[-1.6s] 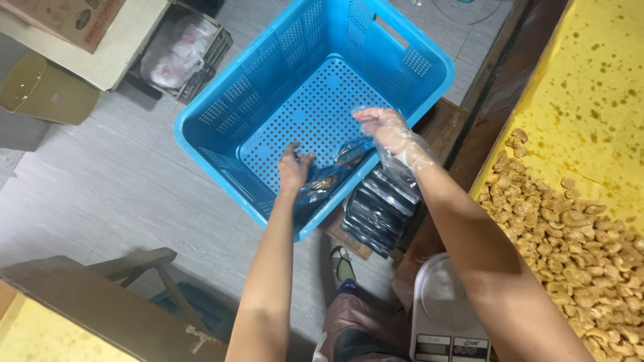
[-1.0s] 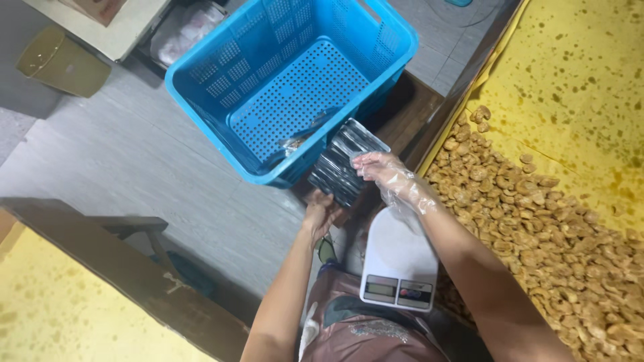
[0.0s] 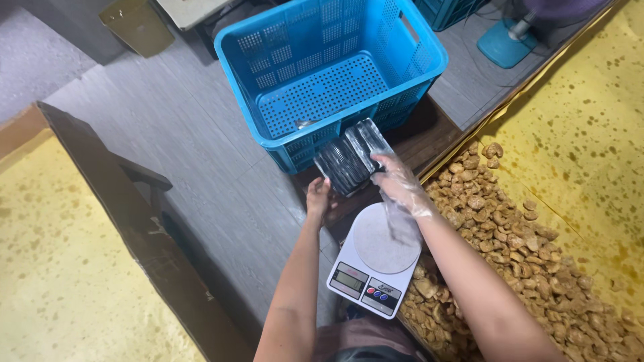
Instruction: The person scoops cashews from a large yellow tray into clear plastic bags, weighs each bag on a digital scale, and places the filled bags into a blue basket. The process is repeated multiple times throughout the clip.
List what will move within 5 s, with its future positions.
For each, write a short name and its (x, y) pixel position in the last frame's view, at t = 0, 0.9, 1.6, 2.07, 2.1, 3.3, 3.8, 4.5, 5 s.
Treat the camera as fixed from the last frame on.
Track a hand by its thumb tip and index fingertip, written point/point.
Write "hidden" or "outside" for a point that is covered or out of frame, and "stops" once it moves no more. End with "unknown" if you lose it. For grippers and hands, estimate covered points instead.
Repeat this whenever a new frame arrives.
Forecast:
clear plastic pouch with silver back: hidden (328, 173) (230, 287) outside outside outside outside outside outside
left hand: (329, 181)/(321, 179) (329, 181)/(331, 182) (244, 299)/(244, 296) outside outside outside outside outside outside
right hand: (376, 177)/(374, 156) (343, 181)/(353, 148) (243, 300)/(252, 294) outside outside outside outside outside outside

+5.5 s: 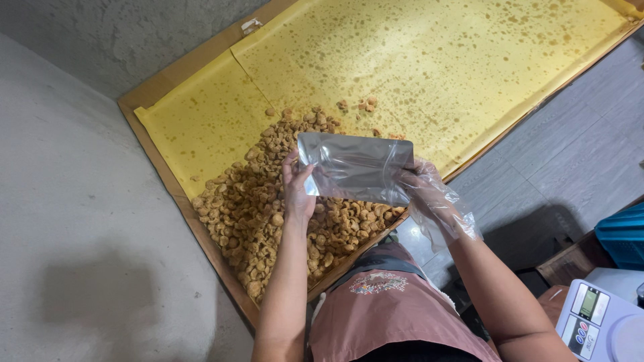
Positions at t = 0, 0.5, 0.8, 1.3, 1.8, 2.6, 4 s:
clear plastic pouch with silver back: (355, 167) (363, 165) (364, 165) (370, 168) (372, 172) (385, 160) (305, 164)
left hand: (310, 167)/(299, 152) (300, 161)/(307, 151) (299, 158)/(310, 147) (316, 170)/(316, 158) (324, 178)/(325, 166) (324, 156)/(324, 155) (298, 174)/(294, 148)
right hand: (395, 176)/(397, 175) (405, 173)/(400, 164) (405, 174)/(402, 167) (406, 175)/(409, 180) (408, 181)/(403, 179) (419, 162)/(415, 159) (378, 138)/(363, 153)

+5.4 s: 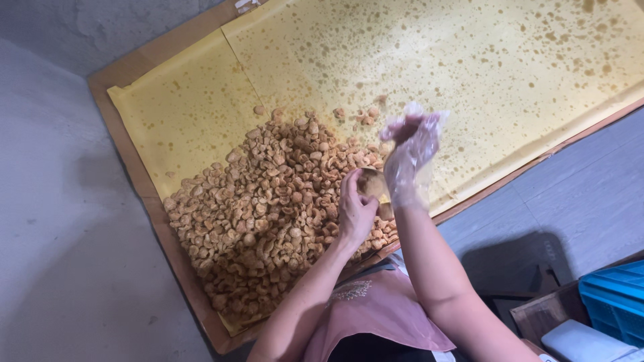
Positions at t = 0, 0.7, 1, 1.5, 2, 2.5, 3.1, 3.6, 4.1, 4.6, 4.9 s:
clear plastic pouch with silver back: (370, 185) (329, 180) (324, 186) (361, 189) (370, 189) (341, 196) (333, 192) (352, 181) (345, 189) (348, 180) (340, 178)
left hand: (373, 198)/(357, 169) (322, 201)/(314, 166) (317, 207)/(308, 170) (363, 208)/(346, 173) (374, 205)/(355, 167) (333, 211)/(332, 179) (329, 211)/(321, 174) (351, 195)/(342, 163) (342, 196)/(347, 169) (340, 200)/(343, 169) (332, 192)/(332, 163)
right hand: (434, 119)/(411, 120) (382, 145)/(382, 151) (363, 147)/(352, 161) (420, 145)/(383, 142) (402, 151)/(403, 151) (397, 142)/(395, 147) (350, 141)/(337, 152) (375, 145)/(361, 145) (366, 196)/(349, 189) (359, 184)/(346, 174) (378, 166)/(363, 157)

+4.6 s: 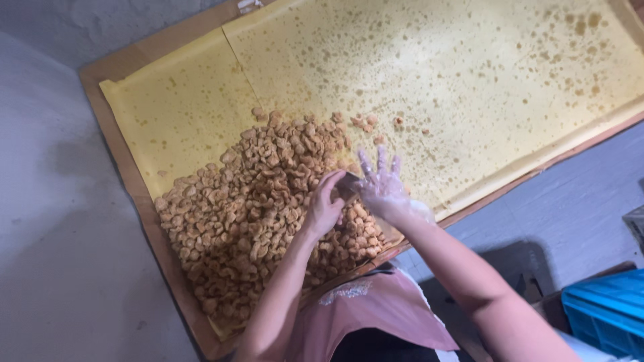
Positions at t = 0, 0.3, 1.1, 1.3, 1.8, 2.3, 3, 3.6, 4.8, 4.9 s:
clear plastic pouch with silver back: (347, 187) (340, 185) (331, 193) (337, 198) (356, 205) (340, 195) (346, 190) (419, 253) outside outside
left hand: (339, 207)/(342, 176) (332, 199)/(332, 169) (320, 212)/(321, 176) (330, 213)/(332, 178) (343, 218)/(352, 185) (332, 209)/(331, 179) (340, 201)/(340, 171) (408, 253)/(428, 234) outside outside
right hand: (359, 191)/(345, 181) (378, 174)/(363, 164) (359, 168)/(349, 177) (380, 161)/(367, 170) (411, 169)/(399, 165) (380, 188)/(383, 172) (368, 200)/(355, 178) (475, 276)/(485, 261) outside outside

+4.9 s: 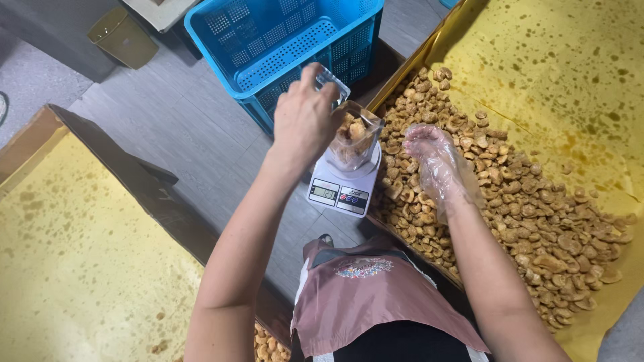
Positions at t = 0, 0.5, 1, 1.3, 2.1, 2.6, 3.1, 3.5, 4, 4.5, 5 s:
clear plastic pouch with silver back: (353, 137) (357, 131) (359, 133) (358, 133) (368, 128) (380, 198) (370, 201) (372, 199) (369, 202) (366, 206) (376, 209)
left hand: (338, 118)/(330, 99) (364, 88)/(354, 81) (360, 126)/(345, 107) (357, 120)/(340, 105) (350, 94)/(346, 91) (378, 149)/(362, 150) (358, 155)/(354, 145) (354, 150)/(361, 124) (359, 151)/(358, 140) (360, 165)/(354, 153) (344, 166)/(336, 156)
right hand: (410, 143)/(412, 132) (457, 136)/(461, 126) (517, 141)/(522, 135) (499, 142)/(502, 133) (428, 113)/(422, 95) (387, 152)/(380, 136) (378, 149)/(369, 141) (385, 150)/(380, 142) (393, 152)/(386, 144) (384, 156)/(377, 152) (391, 162)/(386, 163)

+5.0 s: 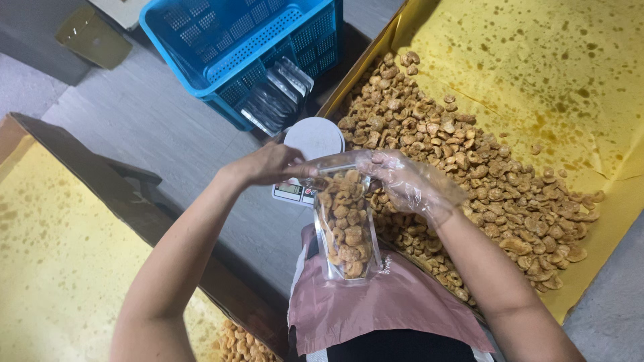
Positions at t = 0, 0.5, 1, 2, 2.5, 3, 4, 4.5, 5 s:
clear plastic pouch with silver back: hidden hidden (248, 71) (239, 108) (222, 66) (222, 66) hidden hidden hidden
clear plastic pouch with silver back: (345, 217) (265, 97) (244, 25) (245, 39) (242, 38) (242, 38) hidden hidden hidden
clear plastic pouch with silver back: hidden hidden hidden hidden hidden (267, 141) (149, 345) outside outside
left hand: (314, 170)/(307, 159) (247, 76)/(261, 71) (268, 41)/(266, 26) (258, 83)/(254, 96) (239, 92)/(239, 103) (269, 144)/(274, 143) (180, 308)/(183, 316) outside outside
right hand: (361, 165)/(358, 164) (278, 57)/(276, 60) (265, 25)/(264, 19) (298, 25)/(299, 20) (292, 46)/(294, 40) (284, 111)/(281, 107) (168, 303)/(183, 307) outside outside

